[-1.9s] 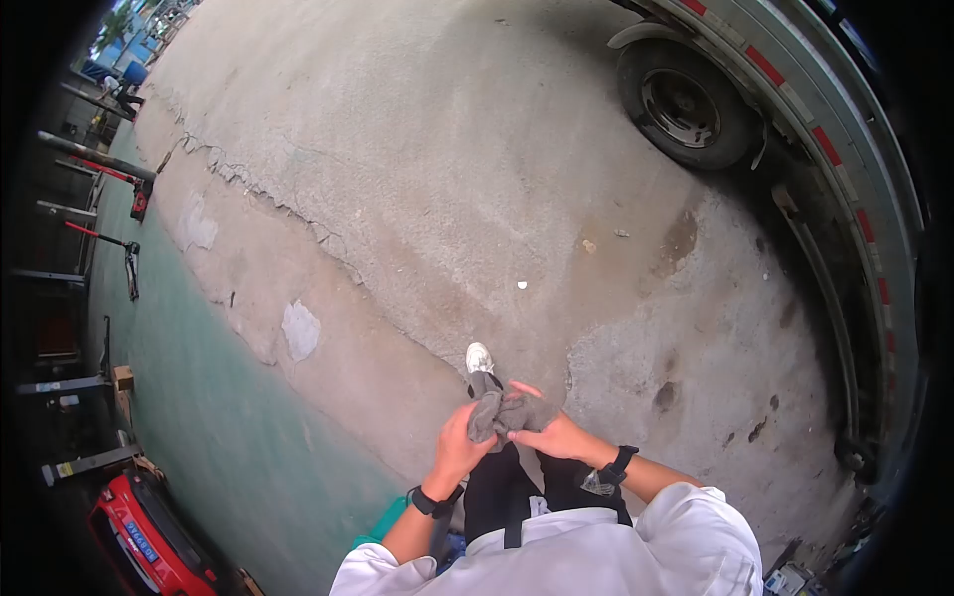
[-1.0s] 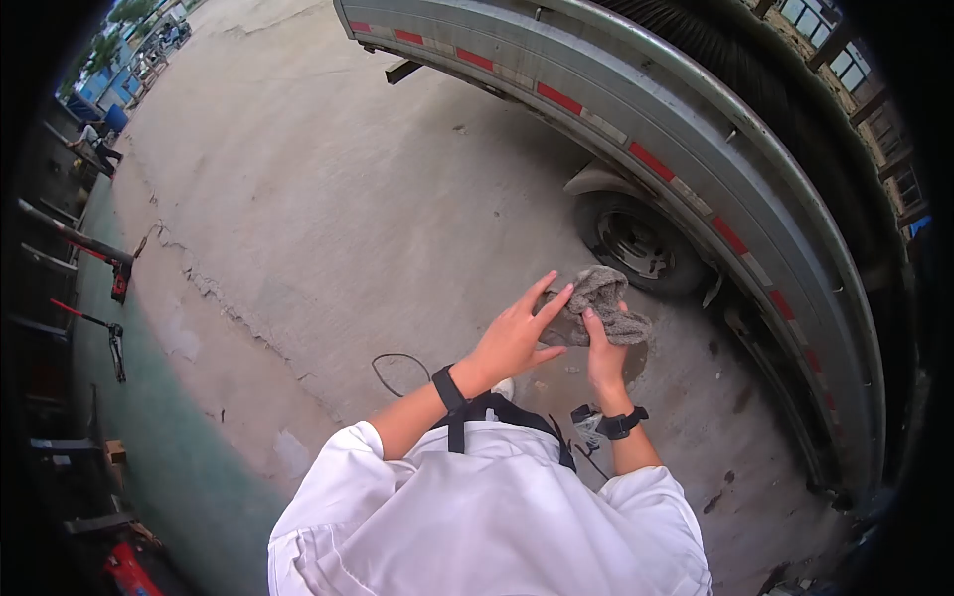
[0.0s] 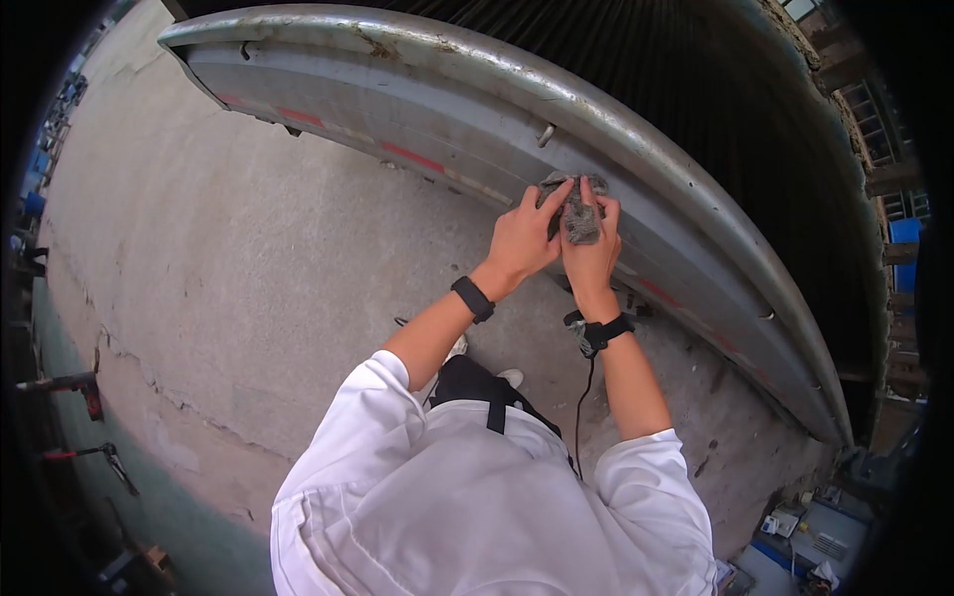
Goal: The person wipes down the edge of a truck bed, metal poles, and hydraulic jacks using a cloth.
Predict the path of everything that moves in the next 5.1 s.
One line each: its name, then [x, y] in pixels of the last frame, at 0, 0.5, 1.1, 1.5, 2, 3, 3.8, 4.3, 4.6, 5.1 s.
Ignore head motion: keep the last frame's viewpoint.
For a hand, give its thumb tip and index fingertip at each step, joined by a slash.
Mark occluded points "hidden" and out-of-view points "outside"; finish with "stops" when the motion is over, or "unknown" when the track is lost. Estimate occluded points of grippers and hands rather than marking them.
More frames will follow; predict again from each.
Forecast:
gray cloth: [577, 209] [649, 239] [626, 234] [679, 265] [513, 175] [429, 102] [374, 121] [462, 135] [439, 134] [298, 91]
left hand: [562, 227]/[571, 181] [627, 255]/[648, 217] [610, 254]/[631, 212] [655, 280]/[680, 245] [493, 191]/[507, 153] [413, 119]/[416, 77] [359, 143]/[364, 106] [443, 157]/[456, 115] [420, 162]/[432, 120] [288, 116]/[296, 77]
right hand: [564, 216]/[582, 178] [636, 241]/[656, 217] [609, 251]/[634, 210] [662, 270]/[685, 244] [498, 185]/[523, 157] [413, 115]/[446, 77] [360, 138]/[382, 105] [449, 148]/[474, 115] [426, 151]/[451, 122] [287, 104]/[306, 69]

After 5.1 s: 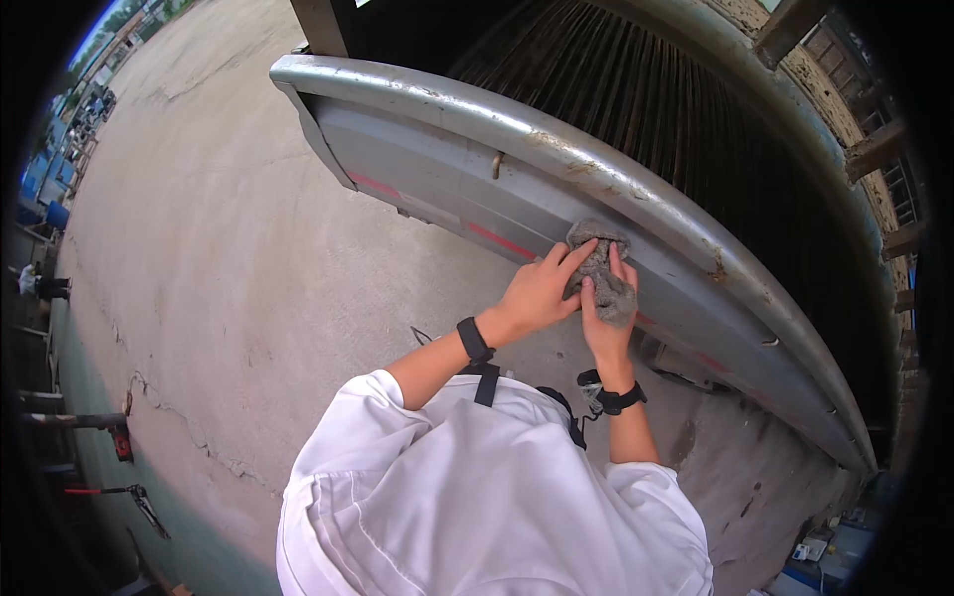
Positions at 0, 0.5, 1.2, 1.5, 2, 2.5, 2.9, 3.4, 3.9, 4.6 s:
gray cloth: [602, 268] [492, 193] [485, 236] [495, 198] [505, 217] [493, 198] [489, 251] [458, 240] [412, 174] [378, 158]
left hand: [581, 292]/[591, 243] [474, 208]/[476, 164] [459, 264]/[471, 217] [472, 215]/[477, 155] [475, 234]/[488, 201] [468, 212]/[476, 158] [463, 274]/[483, 233] [434, 271]/[438, 210] [397, 186]/[397, 154] [363, 169]/[362, 142]
right hand: [587, 280]/[615, 244] [475, 201]/[501, 168] [475, 250]/[493, 223] [481, 204]/[511, 170] [491, 223]/[510, 198] [482, 203]/[509, 177] [477, 269]/[504, 242] [451, 258]/[476, 223] [404, 181]/[419, 158] [375, 161]/[391, 147]

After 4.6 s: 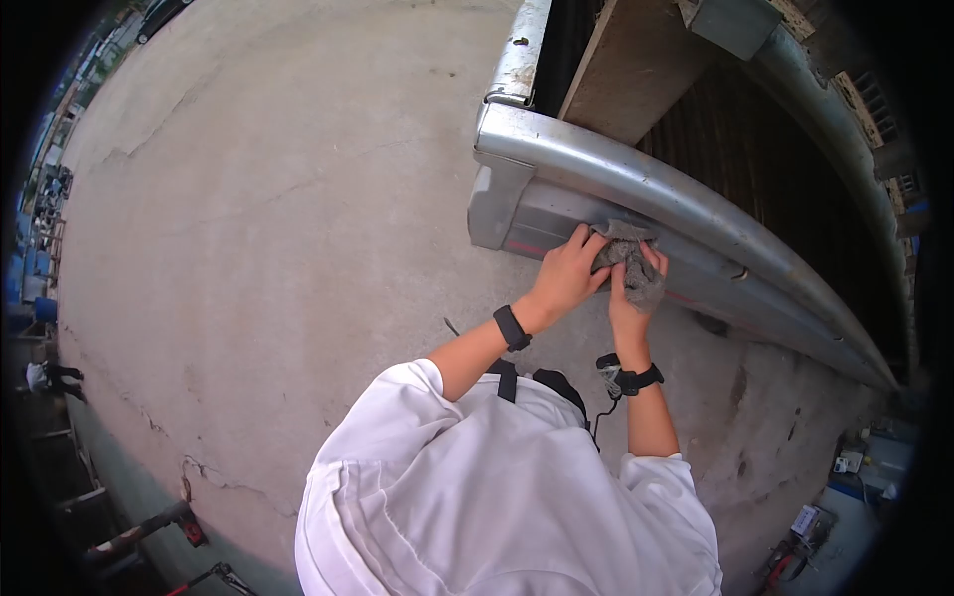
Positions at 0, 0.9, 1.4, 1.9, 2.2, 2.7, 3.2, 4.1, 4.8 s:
gray cloth: [629, 262] [500, 235] [562, 230] [555, 258] [581, 242] [545, 260] [532, 262] [449, 366] [259, 495]
left hand: [607, 272]/[605, 241] [492, 248]/[480, 222] [546, 246]/[538, 207] [533, 271]/[531, 246] [558, 255]/[553, 226] [525, 278]/[516, 249] [518, 274]/[507, 254] [448, 381]/[435, 368] [266, 507]/[257, 503]
right hand: [619, 262]/[637, 246] [498, 243]/[508, 224] [559, 240]/[576, 217] [546, 269]/[561, 252] [570, 252]/[592, 238] [534, 274]/[551, 247] [527, 272]/[538, 252] [453, 370]/[457, 358] [264, 498]/[262, 489]

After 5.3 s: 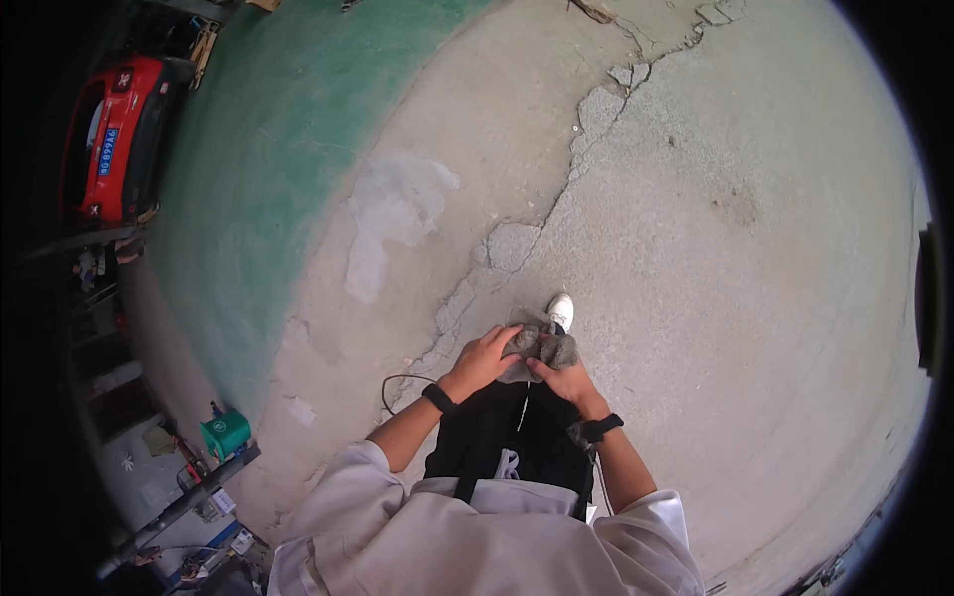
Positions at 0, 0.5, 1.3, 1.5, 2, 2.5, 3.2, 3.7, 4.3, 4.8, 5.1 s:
gray cloth: [540, 346] [520, 47] hidden hidden hidden hidden hidden hidden hidden hidden hidden
left hand: [516, 358]/[519, 328] [505, 59]/[502, 40] unknown
right hand: [529, 362]/[537, 339] [533, 51]/[530, 47] unknown

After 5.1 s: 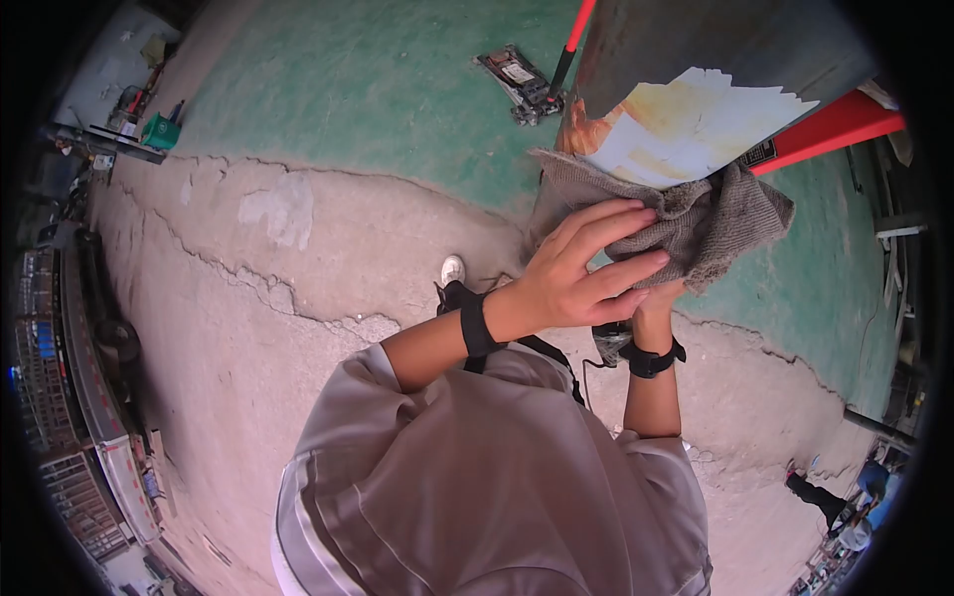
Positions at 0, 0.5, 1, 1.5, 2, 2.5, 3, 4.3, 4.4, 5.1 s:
gray cloth: [689, 221] [605, 249] [662, 223] [522, 238] [572, 236] [566, 250] [630, 226] [787, 148] [775, 156] [709, 180]
left hand: [637, 283]/[660, 252] [568, 282]/[590, 265] [620, 266]/[600, 200] [538, 250]/[527, 214] [588, 220]/[549, 167] [584, 243]/[547, 195] [595, 238]/[583, 194] [799, 187]/[781, 143] [776, 184]/[760, 147] [703, 192]/[681, 178]
right hand: [632, 235]/[646, 203] [596, 255]/[603, 238] [600, 249]/[639, 201] [543, 260]/[543, 260] [568, 243]/[570, 228] [589, 252]/[585, 230] [627, 212]/[625, 174] [759, 153]/[725, 124] [745, 168]/[732, 139] [696, 192]/[688, 174]

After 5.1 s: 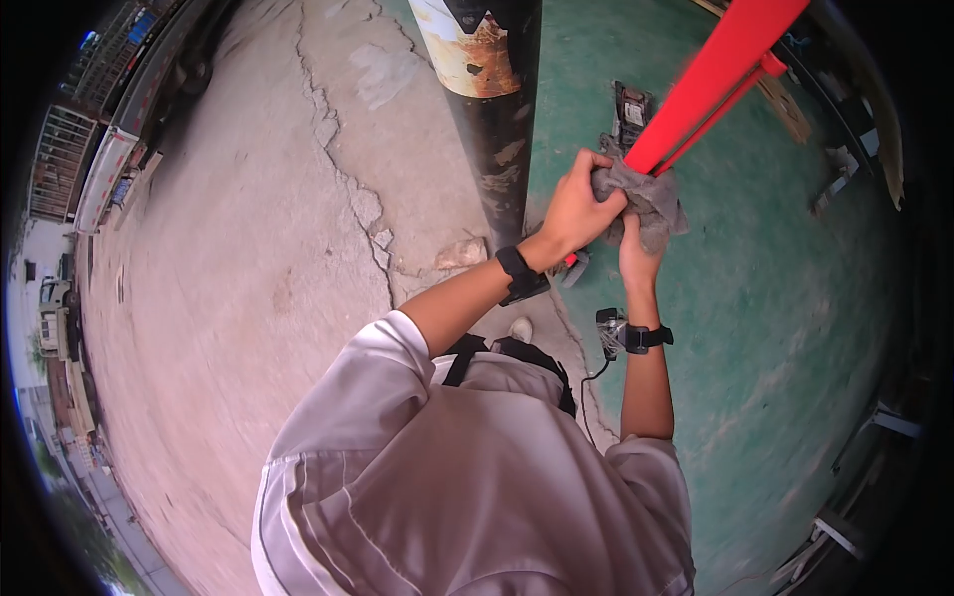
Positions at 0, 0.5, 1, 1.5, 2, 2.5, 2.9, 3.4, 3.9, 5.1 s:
gray cloth: [644, 200] [672, 159] [625, 208] [551, 176] [536, 118] [490, 143] [573, 96] [553, 170] [568, 112] [647, 211]
left hand: [618, 190]/[603, 164] [645, 164]/[627, 128] [602, 214]/[592, 188] [519, 213]/[509, 179] [484, 128]/[443, 71] [483, 158]/[440, 113] [503, 129]/[490, 83] [519, 196]/[522, 175] [509, 148]/[498, 108] [622, 252]/[608, 232]
right hand: [626, 207]/[634, 192] [649, 167]/[657, 154] [614, 218]/[617, 215] [547, 208]/[562, 182] [526, 168]/[551, 138] [511, 159]/[539, 125] [585, 121]/[587, 100] [560, 170]/[553, 160] [551, 144]/[552, 137] [653, 221]/[639, 212]

